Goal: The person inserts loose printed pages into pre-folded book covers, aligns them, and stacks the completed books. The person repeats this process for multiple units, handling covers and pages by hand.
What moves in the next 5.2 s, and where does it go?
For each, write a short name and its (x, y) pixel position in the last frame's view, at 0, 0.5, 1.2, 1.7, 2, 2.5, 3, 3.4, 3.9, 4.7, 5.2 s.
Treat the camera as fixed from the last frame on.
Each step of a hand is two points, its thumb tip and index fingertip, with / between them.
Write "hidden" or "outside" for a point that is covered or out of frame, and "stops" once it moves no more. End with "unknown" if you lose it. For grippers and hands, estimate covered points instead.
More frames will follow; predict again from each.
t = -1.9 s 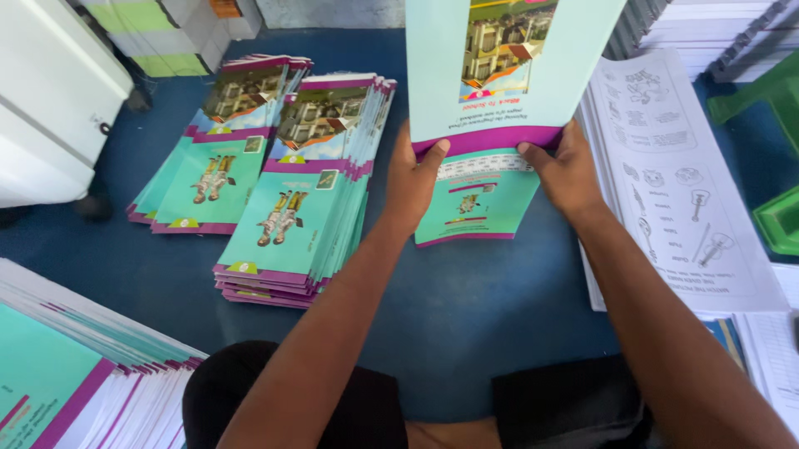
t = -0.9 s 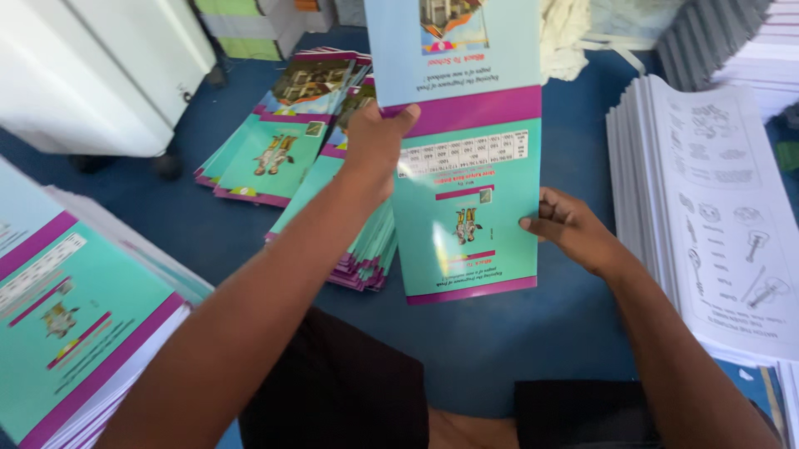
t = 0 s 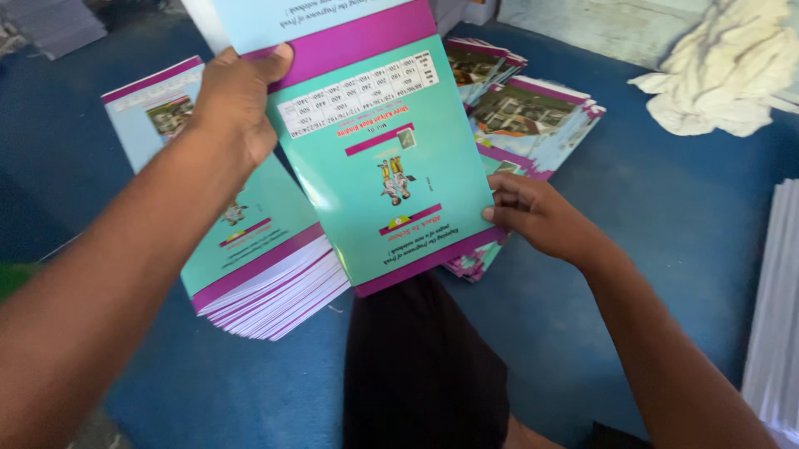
teal and purple book with inserted pages: (343, 45) (174, 47) (176, 127) (190, 144) (197, 147) (201, 149) (198, 152) (195, 153) (198, 152) (219, 156) (219, 156)
left hand: (287, 44)/(292, 35) (97, 47)/(98, 38) (127, 128)/(120, 126) (149, 148)/(140, 150) (157, 153)/(147, 146) (156, 163)/(147, 155) (148, 167)/(149, 160) (144, 171)/(118, 150) (153, 169)/(145, 146) (238, 181)/(232, 163) (356, 131)/(360, 109)
right hand: (484, 214)/(469, 199) (344, 192)/(331, 181) (297, 208)/(293, 204) (302, 207)/(306, 202) (299, 211)/(301, 202) (302, 215)/(303, 195) (302, 216)/(299, 187) (298, 217)/(295, 187) (326, 194)/(329, 189) (493, 213)/(487, 208) (573, 277)/(569, 271)

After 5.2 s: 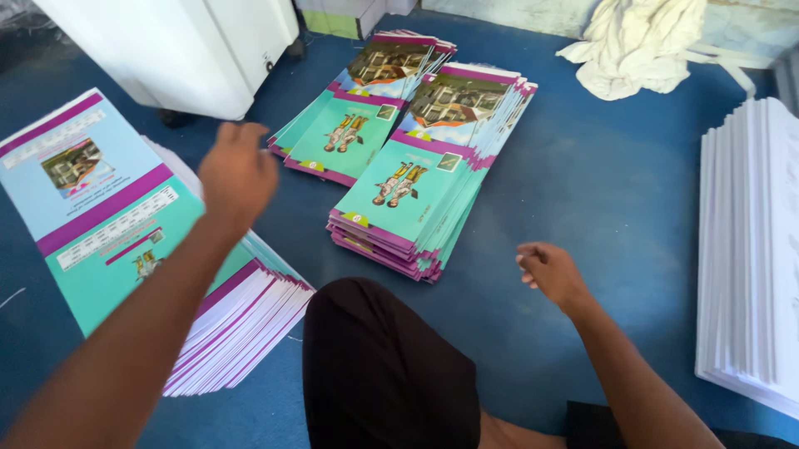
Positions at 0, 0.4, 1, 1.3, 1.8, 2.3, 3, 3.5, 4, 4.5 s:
teal and purple book cover: (433, 146) (433, 146) (433, 146) (433, 146) (434, 145) (490, 142) (574, 174) (548, 183) (557, 204) (568, 207)
left hand: (264, 155)/(262, 132) (423, 189)/(419, 170) (448, 227)/(421, 191) (452, 230)/(420, 195) (440, 219)/(437, 192) (489, 196)/(487, 170) (519, 200)/(522, 176) (509, 209)/(518, 190) (521, 244)/(523, 231) (529, 265)/(517, 243)
right hand: (521, 257)/(518, 250) (567, 292)/(565, 280) (597, 305)/(597, 290) (595, 303)/(597, 288) (590, 303)/(591, 286) (591, 304)/(592, 286) (593, 304)/(594, 284) (586, 298)/(578, 292) (602, 296)/(603, 288) (615, 300)/(623, 292)

